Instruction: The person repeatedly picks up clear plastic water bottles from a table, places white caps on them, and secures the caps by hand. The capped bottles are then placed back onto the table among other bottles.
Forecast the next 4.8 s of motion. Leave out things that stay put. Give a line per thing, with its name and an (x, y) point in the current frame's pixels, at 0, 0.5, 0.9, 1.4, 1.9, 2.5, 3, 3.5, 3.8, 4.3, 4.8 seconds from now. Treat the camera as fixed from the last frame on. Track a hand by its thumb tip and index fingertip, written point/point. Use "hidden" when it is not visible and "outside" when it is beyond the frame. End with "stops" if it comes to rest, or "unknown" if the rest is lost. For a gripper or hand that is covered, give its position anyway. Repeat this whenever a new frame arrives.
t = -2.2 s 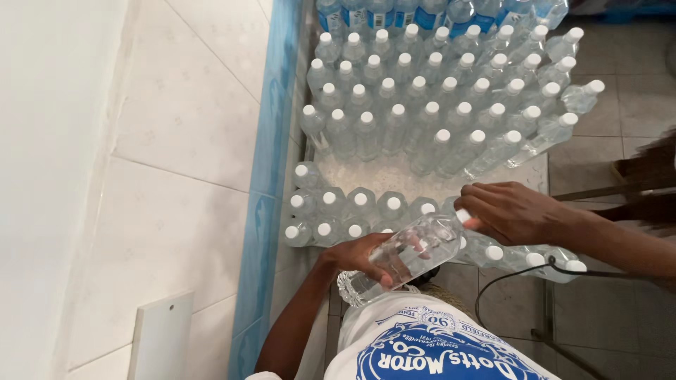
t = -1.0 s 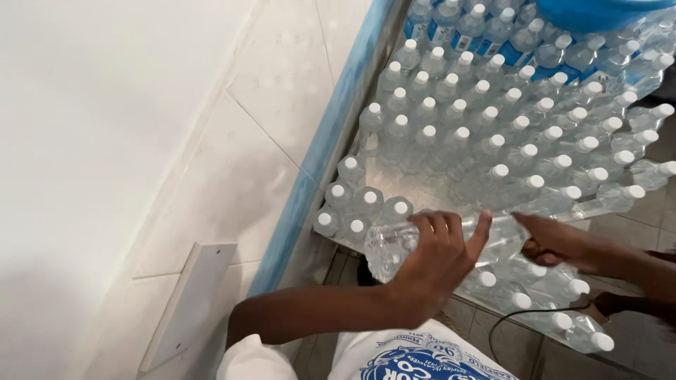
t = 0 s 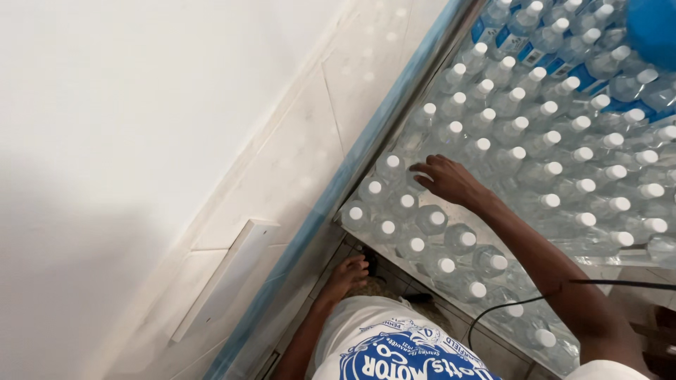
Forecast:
clear water bottle with white cap: (525, 209) (525, 209) (516, 213) (608, 250) (515, 246) (525, 236) (537, 249) (486, 257) (482, 253) (494, 249) (482, 261)
left hand: (363, 264)/(363, 256) (408, 284)/(402, 289) (461, 290)/(459, 285) (540, 282)/(560, 189) (520, 244)/(510, 228) (525, 238)/(512, 218) (525, 273)/(528, 232) (491, 253)/(499, 252) (485, 260)/(492, 240) (487, 283)/(495, 218) (491, 253)/(489, 241)
right hand: (415, 177)/(415, 171) (461, 193)/(461, 180) (525, 203)/(534, 196) (601, 236)/(613, 217) (670, 244)/(634, 225) (645, 303)/(620, 289) (637, 317)/(612, 304) (588, 299)/(569, 287) (563, 290)/(548, 281) (571, 290)/(557, 276) (596, 303)/(585, 283)

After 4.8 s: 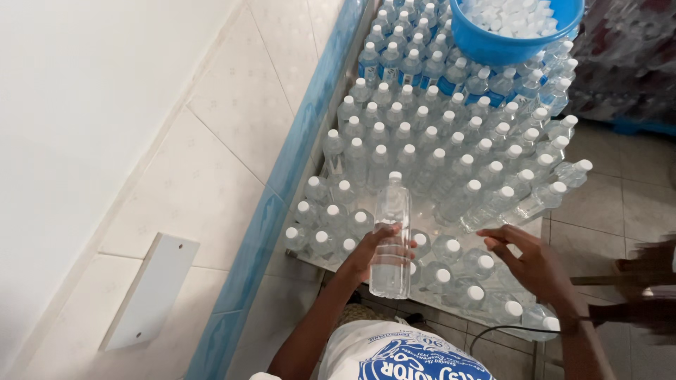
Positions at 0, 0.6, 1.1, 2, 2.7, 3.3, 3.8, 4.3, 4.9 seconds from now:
clear water bottle with white cap: (392, 239) (402, 235) (392, 273) (381, 301) (455, 199) (378, 196) (368, 200) stops
clear water bottle with white cap: (457, 204) (457, 204) (457, 204) (457, 204) (457, 204) (457, 204) (457, 204) (448, 202) (434, 217)
left hand: (396, 230)/(404, 225) (405, 240)/(425, 231) (392, 286)/(407, 262) (359, 309)/(400, 311) (444, 201)/(466, 168) (350, 282)/(358, 283) (355, 284)/(358, 282) (409, 231)/(409, 211) (447, 217)/(443, 215)
right hand: (489, 246)/(479, 234) (493, 245)/(487, 222) (464, 244)/(450, 232) (445, 297)/(447, 268) (517, 168)/(508, 183) (373, 193)/(374, 185) (408, 193)/(410, 177) (451, 200)/(460, 192) (522, 173)/(521, 165)

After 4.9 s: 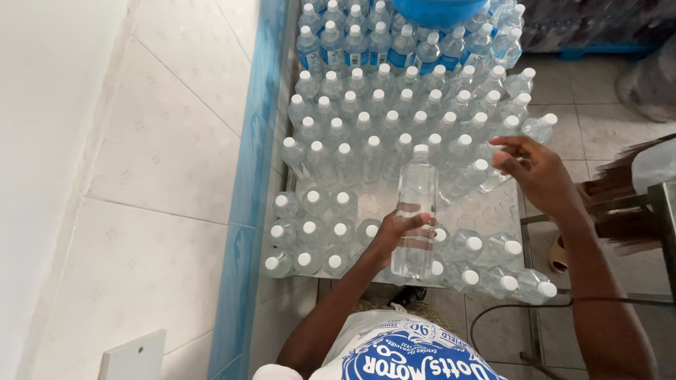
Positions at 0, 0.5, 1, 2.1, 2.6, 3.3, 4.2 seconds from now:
clear water bottle with white cap: (415, 215) (412, 210) (405, 254) (400, 295) (413, 192) (368, 206) (372, 210)
clear water bottle with white cap: (462, 184) (462, 184) (462, 184) (462, 184) (462, 184) (462, 184) (454, 197)
left hand: (428, 216)/(423, 208) (426, 220)/(417, 203) (397, 286)/(413, 238) (380, 316)/(419, 308) (412, 208)/(414, 165) (379, 289)/(380, 282) (418, 254)/(415, 227)
right hand: (496, 155)/(492, 145) (506, 195)/(501, 183) (470, 237)/(454, 215) (466, 255)/(473, 261) (466, 153)/(465, 157) (366, 205)/(367, 194) (465, 192)/(466, 180)

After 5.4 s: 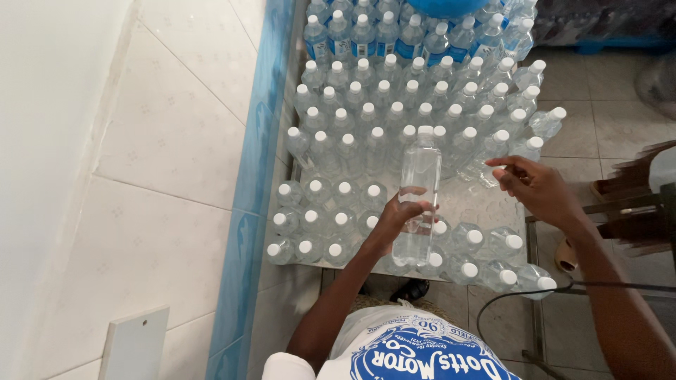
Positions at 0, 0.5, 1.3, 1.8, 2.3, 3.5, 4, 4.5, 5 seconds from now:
clear water bottle with white cap: (417, 201) (404, 256) (396, 288) (402, 239) (430, 173) (402, 205) stops
clear water bottle with white cap: (425, 153) (425, 153) (425, 153) (425, 153) (425, 153) (428, 163) (471, 213) (419, 256) (405, 269)
left hand: (427, 205)/(426, 193) (391, 277)/(416, 254) (370, 290)/(414, 299) (413, 274)/(394, 220) (427, 219)/(412, 165) (396, 260)/(404, 258) (462, 259)/(457, 187) (403, 292)/(423, 228) (383, 294)/(417, 251)
right hand: (499, 175)/(490, 166) (468, 220)/(458, 207) (458, 262)/(460, 246) (446, 190)/(463, 200) (446, 159)/(439, 142) (433, 160)/(437, 147) (511, 217)/(512, 168) (480, 224)/(510, 253) (476, 248)/(469, 264)

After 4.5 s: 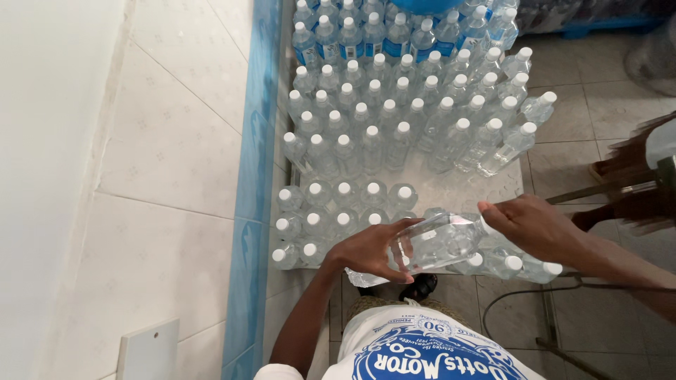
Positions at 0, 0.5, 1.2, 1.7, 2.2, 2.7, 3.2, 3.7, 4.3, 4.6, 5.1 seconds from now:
clear water bottle with white cap: (423, 247) (410, 261) (437, 183) (454, 168) (432, 193) stops
clear water bottle with white cap: (448, 147) (448, 147) (448, 147) (448, 147) (448, 147) (446, 155) (474, 184) (407, 247) (415, 284) (452, 255) (546, 142)
left hand: (410, 284)/(425, 219) (391, 288)/(421, 243) (414, 200)/(451, 156) (449, 204)/(439, 163) (411, 246)/(414, 231) (418, 237)/(413, 218) (471, 228)/(464, 153) (407, 275)/(419, 223) (398, 303)/(441, 275) (455, 276)/(461, 220) (545, 170)/(544, 109)
right hand: (481, 210)/(513, 236) (479, 235)/(474, 252) (495, 163)/(517, 181) (458, 155)/(458, 149) (430, 193)/(431, 184) (447, 149)/(455, 139) (513, 179)/(504, 138) (469, 230)/(476, 219) (482, 295)/(491, 265) (534, 217)/(554, 262) (619, 114)/(599, 110)

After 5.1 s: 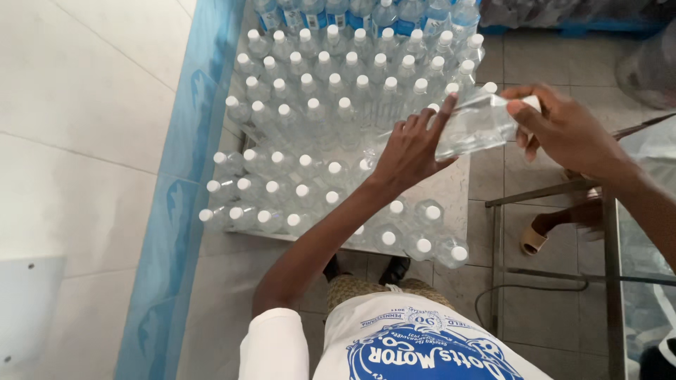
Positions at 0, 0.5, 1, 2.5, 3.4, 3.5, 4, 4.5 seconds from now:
clear water bottle with white cap: (454, 130) (396, 175) (393, 181) stops
clear water bottle with white cap: (420, 130) (420, 130) (419, 137) (328, 253) (426, 242) (457, 205) (541, 174) (481, 208)
left hand: (459, 159)/(452, 95) (389, 268)/(389, 264) (396, 269)/(397, 265) (329, 285)/(336, 217) (394, 259)/(449, 217) (436, 236)/(457, 169) (510, 174)/(559, 149) (417, 206)/(401, 176)
right hand: (512, 106)/(504, 102) (393, 173)/(393, 165) (426, 119)/(436, 107) (399, 234)/(398, 200) (519, 206)/(521, 213) (540, 151)/(548, 157) (608, 144)/(591, 163) (484, 207)/(481, 195)

